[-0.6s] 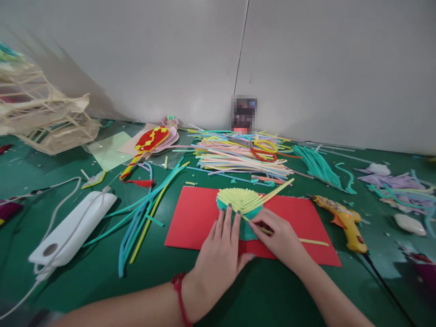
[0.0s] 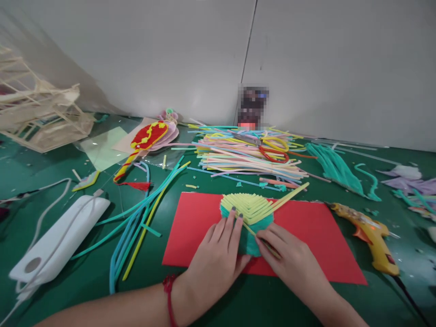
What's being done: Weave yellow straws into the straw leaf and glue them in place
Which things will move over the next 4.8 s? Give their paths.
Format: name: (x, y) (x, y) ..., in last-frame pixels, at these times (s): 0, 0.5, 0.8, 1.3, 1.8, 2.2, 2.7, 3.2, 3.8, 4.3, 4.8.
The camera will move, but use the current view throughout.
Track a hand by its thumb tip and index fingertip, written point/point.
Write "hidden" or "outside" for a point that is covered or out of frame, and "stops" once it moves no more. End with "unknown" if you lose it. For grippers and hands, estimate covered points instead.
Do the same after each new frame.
pale yellow straw (pipe cleaner): (271, 249) (282, 241) (277, 244) (274, 245) (275, 244) (275, 242) (276, 242) (276, 237) (276, 236) (278, 220) (265, 215)
left hand: (248, 253)/(242, 219) (245, 254)/(244, 217) (244, 253)/(242, 218) (247, 255)/(241, 220) (242, 252)/(239, 217) (241, 253)/(240, 218) (242, 252)/(239, 217) stops
right hand: (261, 237)/(256, 241) (279, 239)/(266, 235) (269, 239)/(262, 242) (264, 241)/(259, 243) (266, 239)/(257, 236) (268, 237)/(259, 234) (266, 237)/(259, 234) (261, 228)/(254, 227) (261, 228)/(253, 226) (258, 222)/(251, 226) (273, 223)/(258, 222)

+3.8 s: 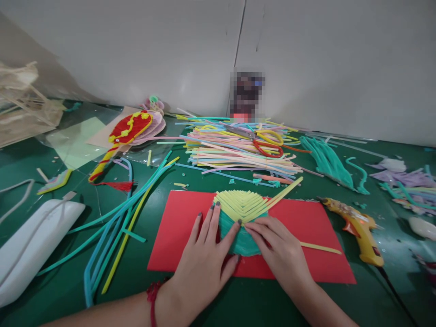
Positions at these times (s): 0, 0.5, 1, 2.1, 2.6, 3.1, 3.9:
pale yellow straw (pipe cleaner): (270, 236) (272, 220) (259, 215) stops
right hand: (254, 229)/(246, 227) (252, 224)/(244, 227) (267, 224)/(251, 223) (270, 239)/(260, 219) (265, 244)/(257, 217) (257, 251)/(248, 223) (256, 249)/(247, 222)

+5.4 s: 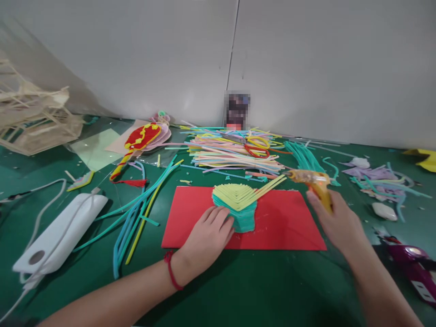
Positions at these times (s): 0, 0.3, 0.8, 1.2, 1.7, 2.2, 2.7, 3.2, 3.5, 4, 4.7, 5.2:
pale yellow straw (pipe cleaner): (251, 201) (254, 199) (254, 198) (254, 200) (254, 210) stops
yellow hot glue gun: hidden (289, 190) (288, 191) (291, 190) (294, 189) (277, 198) (276, 198) (276, 198) (277, 197) (275, 198) (284, 196) (288, 196)
left hand: (231, 227)/(231, 221) (237, 214)/(236, 213) (238, 209)/(237, 212) (235, 211)/(237, 212) (240, 229)/(240, 221) (242, 227)/(240, 218) stops

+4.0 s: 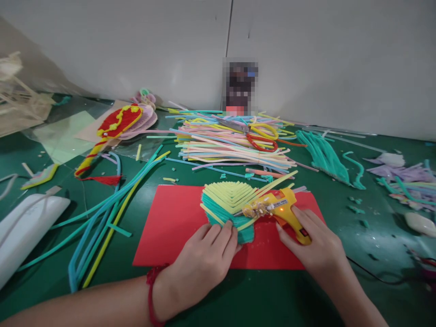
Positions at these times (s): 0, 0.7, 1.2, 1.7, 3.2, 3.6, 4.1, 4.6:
yellow hot glue gun: (281, 205) (292, 203) (298, 202) (303, 200) (299, 200) (296, 202) stops
left hand: (238, 245)/(237, 229) (237, 245)/(236, 229) (234, 245)/(237, 231) (234, 242)/(236, 230) (228, 247)/(235, 232) (227, 247)/(235, 231) (226, 246)/(236, 231) (223, 246)/(236, 230)
right hand: (282, 223)/(284, 207) (293, 223)/(296, 206) (299, 220)/(301, 206) (303, 217)/(306, 205) (300, 218)/(302, 206) (297, 219)/(299, 207) (295, 221)/(297, 209) (298, 219)/(300, 207)

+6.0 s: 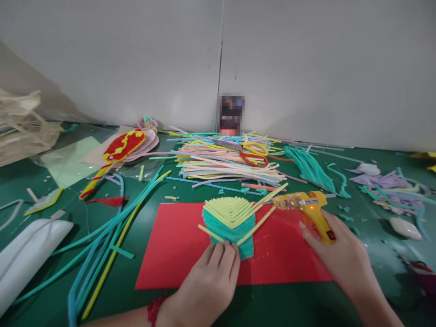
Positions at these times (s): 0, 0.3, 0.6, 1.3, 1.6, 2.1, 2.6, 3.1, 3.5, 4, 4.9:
pale yellow straw (pipe cleaner): (251, 233) (250, 234) (249, 236) (243, 240) (243, 241) (243, 241) (244, 242) (244, 240) stops
yellow hot glue gun: (311, 206) (299, 208) (277, 209) (242, 205) (241, 204) (241, 205) (246, 206) (253, 210) (260, 215) (264, 217) (279, 230)
left hand: (226, 265)/(237, 247) (231, 270)/(237, 248) (236, 275)/(238, 250) (237, 275)/(238, 249) (236, 275)/(238, 248) (237, 275)/(238, 250) (237, 273)/(239, 249) stops
right hand: (303, 223)/(309, 211) (294, 225)/(299, 212) (276, 232)/(276, 221) (250, 223)/(245, 210) (249, 223)/(243, 209) (251, 224)/(244, 209) (255, 227)/(248, 222) (261, 234)/(255, 229) (271, 243)/(263, 239) (279, 248)/(267, 243) (286, 260)/(280, 239)

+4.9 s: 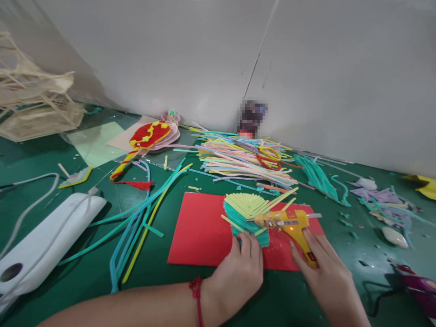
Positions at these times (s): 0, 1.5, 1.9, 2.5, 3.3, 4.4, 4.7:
pale yellow straw (pipe cleaner): (264, 229) (267, 226) (267, 226) (268, 225) (269, 219) stops
yellow hot glue gun: (294, 223) (364, 228) (360, 227) (355, 225) stops
left hand: (254, 255)/(256, 236) (252, 253)/(256, 236) (252, 252)/(254, 236) (245, 240)/(250, 239) (248, 231)/(252, 226) (223, 201)/(223, 204) (225, 201)/(224, 205)
right hand: (298, 249)/(292, 232) (344, 235)/(353, 238) unknown

